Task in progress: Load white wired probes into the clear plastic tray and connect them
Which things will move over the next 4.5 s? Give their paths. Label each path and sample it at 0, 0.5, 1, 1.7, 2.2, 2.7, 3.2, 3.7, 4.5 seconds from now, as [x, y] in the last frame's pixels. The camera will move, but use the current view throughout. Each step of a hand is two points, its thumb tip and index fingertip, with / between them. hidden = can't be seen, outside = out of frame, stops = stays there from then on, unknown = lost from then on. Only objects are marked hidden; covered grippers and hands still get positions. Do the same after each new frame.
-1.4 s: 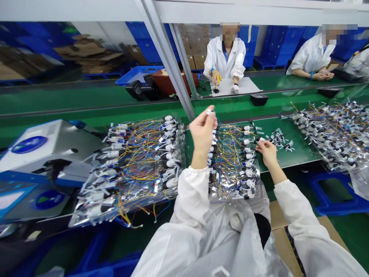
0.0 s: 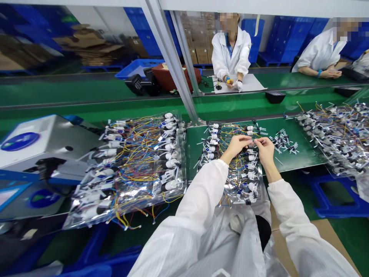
white wired probe: hidden hidden hidden hidden hidden [264, 141] [266, 139] [297, 108] [304, 108]
left hand: [254, 142]/[252, 138] [254, 141]/[253, 139] [254, 143]/[253, 141] [254, 144]/[253, 141] [254, 144]/[253, 141] [253, 149]/[253, 149] [255, 134]/[257, 132] [268, 130]/[270, 124] [253, 130]/[252, 131]
right hand: [255, 140]/[258, 141] [255, 140]/[257, 141] [254, 141]/[256, 142] [256, 142]/[258, 142] [254, 142]/[257, 143] [275, 145]/[275, 145] [273, 139]/[273, 139] [308, 103]/[307, 105] [321, 103]/[319, 111]

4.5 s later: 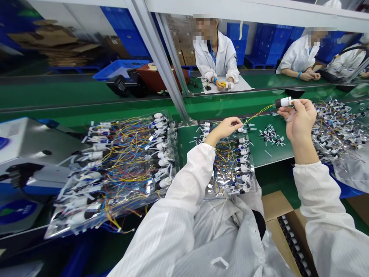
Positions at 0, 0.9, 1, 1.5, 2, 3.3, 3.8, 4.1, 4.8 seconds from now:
white wired probe: [284, 102] [280, 74] [298, 57] [266, 121] [241, 134] stops
left hand: [243, 126]/[242, 127] [238, 111]/[230, 94] [254, 119]/[250, 102] [163, 97]/[173, 91] [242, 113]/[240, 109] [243, 132]/[243, 129] stops
right hand: [297, 97]/[296, 104] [298, 72]/[298, 76] [318, 59]/[317, 65] [272, 119]/[276, 120] [253, 132]/[256, 130] [244, 130]/[246, 128] [244, 131]/[246, 131] stops

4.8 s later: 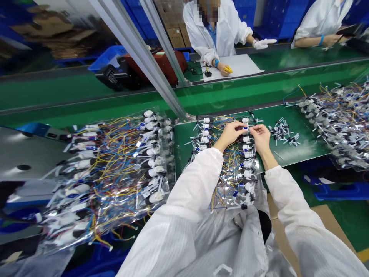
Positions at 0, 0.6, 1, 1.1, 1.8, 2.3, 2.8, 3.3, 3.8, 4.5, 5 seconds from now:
white wired probe: hidden hidden [245, 126] [247, 126] [307, 89] [337, 75] outside [247, 127] [245, 125] hidden hidden
left hand: [247, 131]/[248, 127] [247, 132]/[247, 130] [244, 126]/[244, 127] [235, 109]/[237, 111] [248, 121]/[247, 122] [223, 132]/[230, 117] [244, 107]/[244, 111] [191, 75]/[199, 76] [248, 119]/[247, 117] unknown
right hand: [250, 128]/[253, 129] [248, 130]/[250, 129] [260, 126]/[262, 125] [260, 124]/[260, 125] [356, 78]/[352, 86] outside outside [261, 122]/[264, 123] [258, 119]/[258, 115] unknown

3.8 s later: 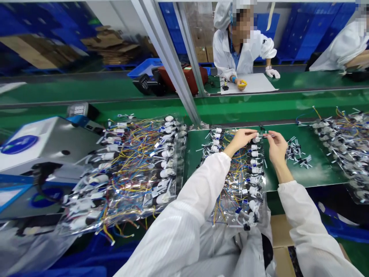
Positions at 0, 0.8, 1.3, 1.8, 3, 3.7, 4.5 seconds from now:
white wired probe: [256, 136] [256, 136] [256, 136] [256, 136] [256, 136] [360, 90] [255, 135]

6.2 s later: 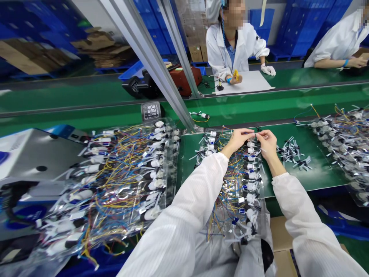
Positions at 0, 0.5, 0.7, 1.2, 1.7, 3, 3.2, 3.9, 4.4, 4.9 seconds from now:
white wired probe: [204, 115] [204, 115] [204, 115] [204, 115] [204, 115] [275, 122] [315, 146] [342, 273] hidden hidden
left hand: [255, 135]/[254, 132] [256, 137]/[255, 134] [256, 137]/[255, 135] [255, 138]/[253, 134] [257, 137]/[256, 133] [269, 110]/[268, 111] [292, 126]/[288, 128] [283, 194]/[278, 191] [287, 195]/[275, 194] [328, 248]/[307, 230]
right hand: [256, 134]/[260, 134] [256, 136]/[260, 137] [255, 137]/[258, 138] [256, 136]/[260, 136] [257, 135]/[259, 136] [283, 126]/[286, 119] [289, 132]/[291, 128] [296, 208]/[297, 204] [320, 234]/[319, 231] [330, 245]/[322, 234]

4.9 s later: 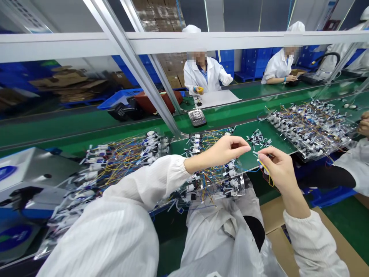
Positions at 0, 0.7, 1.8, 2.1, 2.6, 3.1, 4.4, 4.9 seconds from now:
white wired probe: [264, 165] [257, 168] [253, 167] [254, 166] [252, 169] [271, 176] [248, 174] [248, 174]
left hand: [252, 150]/[249, 153] [244, 144]/[245, 146] [249, 154]/[248, 153] [246, 158]/[245, 155] [245, 162]/[244, 158] [227, 147]/[224, 145] [240, 160]/[241, 155] [240, 158]/[240, 153]
right hand: [258, 154]/[258, 156] [257, 149]/[256, 149] [251, 152]/[253, 155] [247, 156]/[247, 156] [248, 160]/[247, 164] [270, 162]/[267, 163] [244, 158]/[245, 160] [244, 157]/[245, 161]

